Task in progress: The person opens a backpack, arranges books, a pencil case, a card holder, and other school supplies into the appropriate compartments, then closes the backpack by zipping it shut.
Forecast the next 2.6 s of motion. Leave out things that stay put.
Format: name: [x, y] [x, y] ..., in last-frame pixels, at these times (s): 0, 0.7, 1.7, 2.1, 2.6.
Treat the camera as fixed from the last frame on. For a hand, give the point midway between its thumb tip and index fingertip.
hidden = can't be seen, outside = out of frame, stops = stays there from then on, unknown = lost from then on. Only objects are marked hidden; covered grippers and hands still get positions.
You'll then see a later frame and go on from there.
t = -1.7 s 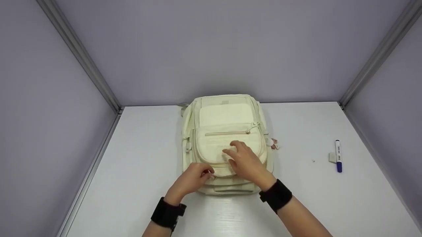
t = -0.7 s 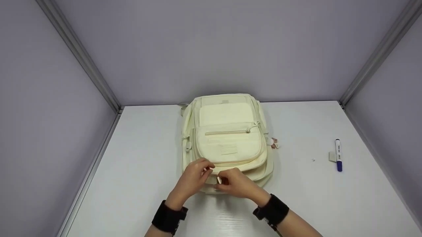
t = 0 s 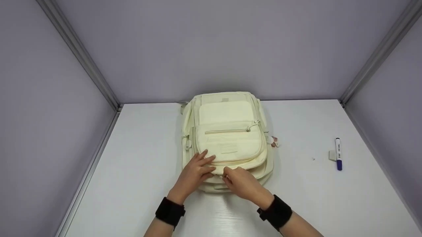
right hand: [224, 178] [245, 175] [269, 161] [267, 163] unknown

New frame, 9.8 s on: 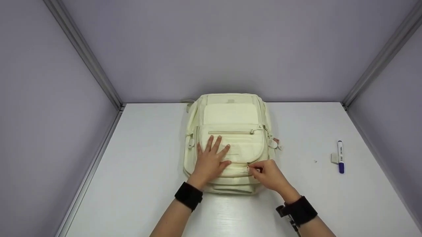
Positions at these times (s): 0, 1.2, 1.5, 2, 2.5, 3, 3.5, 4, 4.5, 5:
left hand: [230, 152] [238, 163] [238, 166] [236, 163] [227, 164] [211, 160] [199, 154] [196, 142] [196, 133] unknown
right hand: [248, 167] [239, 168] [236, 169] [244, 161] [246, 158] [247, 154] stops

